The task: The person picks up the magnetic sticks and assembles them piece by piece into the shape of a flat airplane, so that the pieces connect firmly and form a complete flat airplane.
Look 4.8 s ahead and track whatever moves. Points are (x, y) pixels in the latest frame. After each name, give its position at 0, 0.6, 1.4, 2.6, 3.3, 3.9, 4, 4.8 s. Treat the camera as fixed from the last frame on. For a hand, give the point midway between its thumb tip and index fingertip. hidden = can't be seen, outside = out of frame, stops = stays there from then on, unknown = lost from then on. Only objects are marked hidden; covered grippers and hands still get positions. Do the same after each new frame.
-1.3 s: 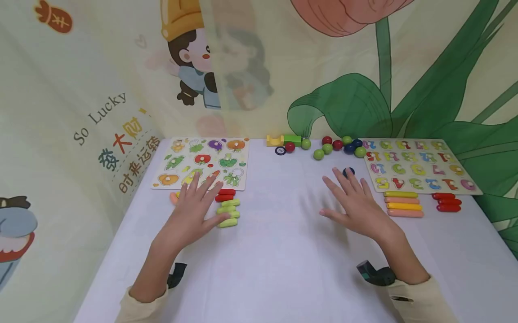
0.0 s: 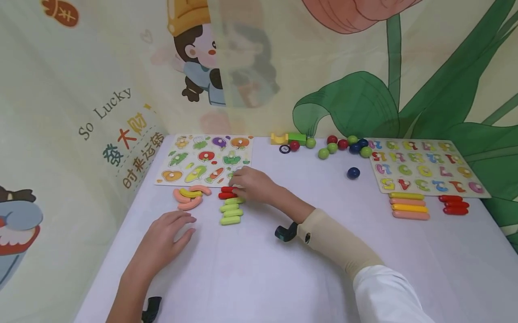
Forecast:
pink curved magnetic stick: (191, 205) (191, 207) (264, 205) hidden (263, 207) stops
pink curved magnetic stick: (202, 188) (202, 188) (202, 188) (197, 189) (272, 182) (271, 191) stops
left hand: (194, 229) (192, 226) (205, 226) (208, 231) (248, 226) (263, 227) stops
right hand: (230, 191) (193, 209) (268, 210) (198, 193) (268, 184) (270, 191) (269, 185) (266, 190)

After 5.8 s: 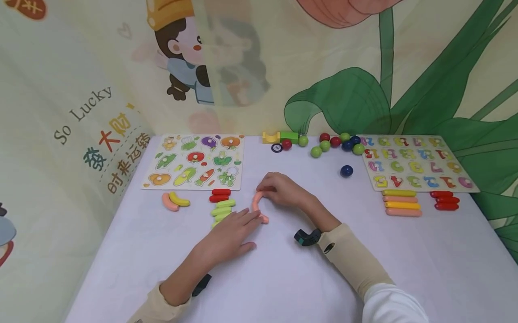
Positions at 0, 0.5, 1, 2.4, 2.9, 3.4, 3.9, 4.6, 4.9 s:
short red magnetic stick: (221, 192) (221, 192) (220, 191) (275, 186) (277, 190) stops
short red magnetic stick: (219, 198) (219, 198) (219, 198) (219, 198) (219, 198) (218, 199) (235, 189) (285, 218) (279, 220)
right hand: (257, 193) (248, 189) (221, 193) (270, 191) (239, 190) (218, 202) (233, 193) (284, 222) (274, 224)

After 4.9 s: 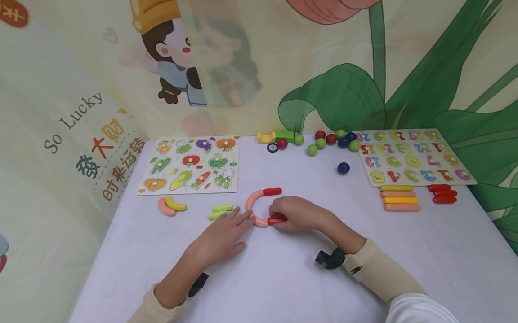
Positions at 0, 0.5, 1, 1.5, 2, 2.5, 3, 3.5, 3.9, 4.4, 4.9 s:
dark blue magnetic ball: (343, 168) (343, 168) (343, 168) (343, 168) (343, 168) (317, 178) (291, 189) (290, 186) (287, 189) stops
red magnetic ball: (282, 144) (282, 144) (282, 144) (282, 144) (282, 144) (282, 144) (282, 144) (282, 144) (283, 144) (297, 157) (298, 212)

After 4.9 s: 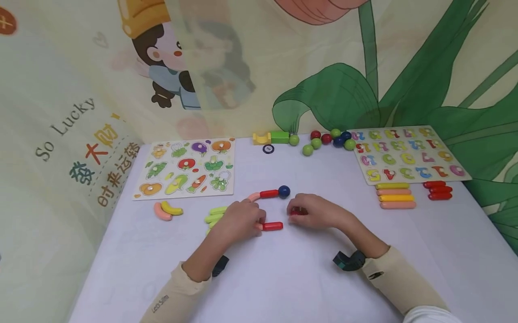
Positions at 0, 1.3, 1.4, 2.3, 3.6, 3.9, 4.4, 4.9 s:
red magnetic ball: (295, 213) (286, 221) stops
short light green magnetic stick: (218, 211) (218, 211) (218, 211) (218, 211) (278, 168) (279, 176) stops
left hand: (262, 231) (262, 227) (263, 224) (252, 263) (247, 243) (247, 245) (243, 247) (241, 256)
right hand: (288, 218) (287, 212) (291, 206) (253, 196) (271, 166) (275, 172) (268, 172) (216, 218)

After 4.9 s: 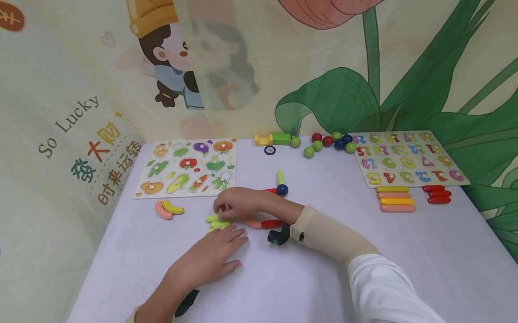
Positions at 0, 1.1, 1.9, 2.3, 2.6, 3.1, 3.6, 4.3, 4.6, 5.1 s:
short light green magnetic stick: (215, 218) (302, 230) (292, 239) stops
red magnetic ball: (327, 141) (327, 141) (327, 141) (327, 141) (327, 141) (326, 141) (303, 164) (278, 162) stops
left hand: (243, 256) (253, 240) unknown
right hand: (218, 218) (296, 226) (287, 222) (284, 221) (300, 182) (325, 142) (297, 169) (271, 167) (284, 155) (334, 146)

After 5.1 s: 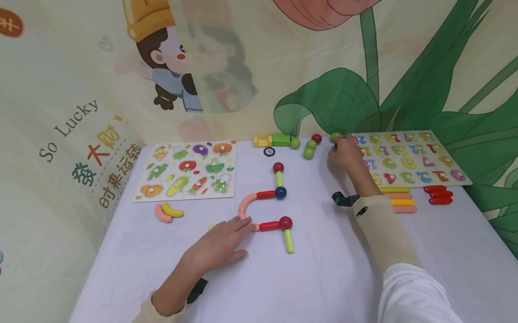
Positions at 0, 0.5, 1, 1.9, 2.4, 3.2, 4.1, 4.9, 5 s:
dark blue magnetic ball: (338, 146) (332, 160) (304, 259) (290, 255) stops
yellow curved magnetic stick: (172, 212) (172, 212) (172, 212) (172, 212) (172, 212) (172, 212) (172, 212) (191, 182) (217, 161)
right hand: (333, 146) (328, 165) (291, 253) (280, 262) (282, 243) (232, 222) (186, 205) (198, 176) (222, 156)

